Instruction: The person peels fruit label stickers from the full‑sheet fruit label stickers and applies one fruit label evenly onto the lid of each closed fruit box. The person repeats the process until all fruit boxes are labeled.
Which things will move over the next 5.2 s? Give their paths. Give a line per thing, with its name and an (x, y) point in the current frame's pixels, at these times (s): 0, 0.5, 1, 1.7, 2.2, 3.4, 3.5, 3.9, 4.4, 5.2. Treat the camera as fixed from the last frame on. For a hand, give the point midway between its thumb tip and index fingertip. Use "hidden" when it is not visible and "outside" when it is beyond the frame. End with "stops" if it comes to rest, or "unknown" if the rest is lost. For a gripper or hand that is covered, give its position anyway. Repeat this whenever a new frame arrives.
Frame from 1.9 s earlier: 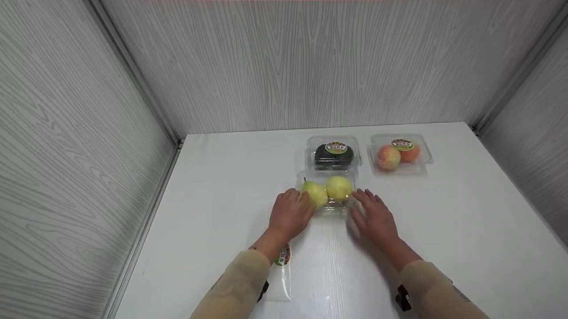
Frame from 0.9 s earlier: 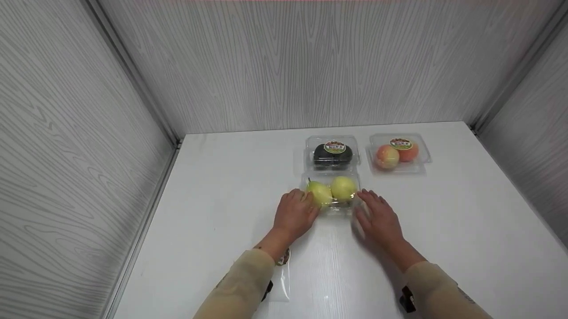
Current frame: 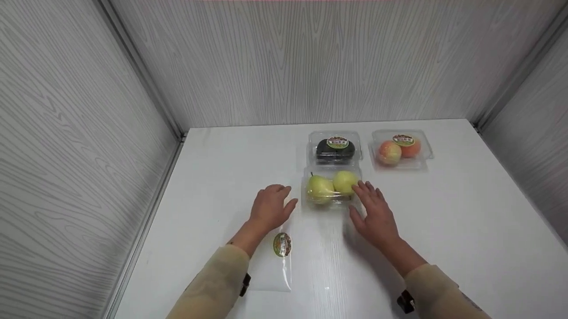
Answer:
white sticker backing sheet: (272, 251) (272, 251) (272, 251) (267, 248) (267, 248) (264, 234) (261, 227) (266, 200) (281, 192) (288, 197)
oval fruit label sticker: (282, 245) (282, 245) (282, 245) (281, 244) (281, 244) (277, 225) (274, 218) (272, 197) (290, 191) (300, 192)
left hand: (290, 189) (261, 204) (257, 210) (265, 211) (269, 214) (264, 202) (262, 196) (267, 179) (280, 173) (290, 175)
right hand: (348, 192) (306, 222) (286, 238) (282, 235) (281, 235) (284, 222) (285, 217) (292, 199) (295, 185) (298, 181)

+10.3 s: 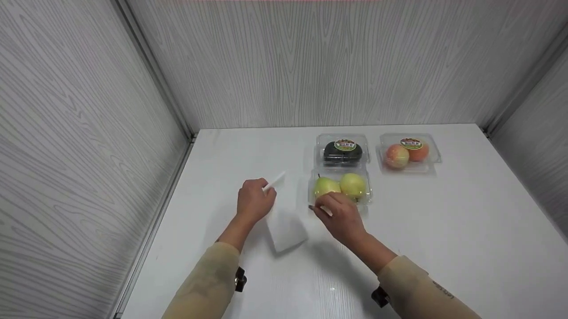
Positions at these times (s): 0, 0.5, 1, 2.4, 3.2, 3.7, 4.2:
white sticker backing sheet: (282, 215) (276, 216) (264, 212) stops
oval fruit label sticker: (315, 208) (323, 205) (327, 194) (345, 183) (344, 181) (340, 168) (344, 171)
left hand: (267, 186) (261, 188) (250, 184) (331, 174) (329, 176) (327, 164) (331, 165)
right hand: (311, 204) (318, 201) (328, 193) (347, 181) (347, 179) (349, 172) (348, 172)

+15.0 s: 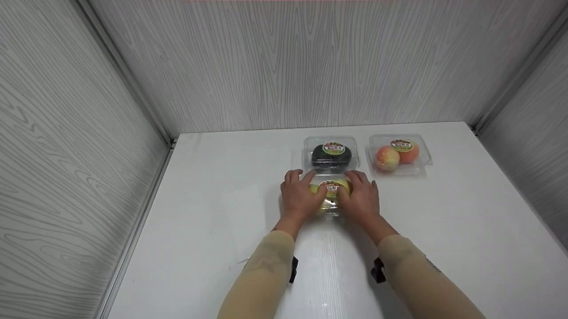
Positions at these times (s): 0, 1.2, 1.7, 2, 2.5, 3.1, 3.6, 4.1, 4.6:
left hand: (316, 173) (318, 177) (319, 177) (319, 178) (316, 178) (315, 177) (316, 176) (314, 191) (311, 193)
right hand: (340, 175) (336, 177) (337, 178) (337, 178) (340, 178) (341, 177) (340, 176) (343, 191) (346, 193)

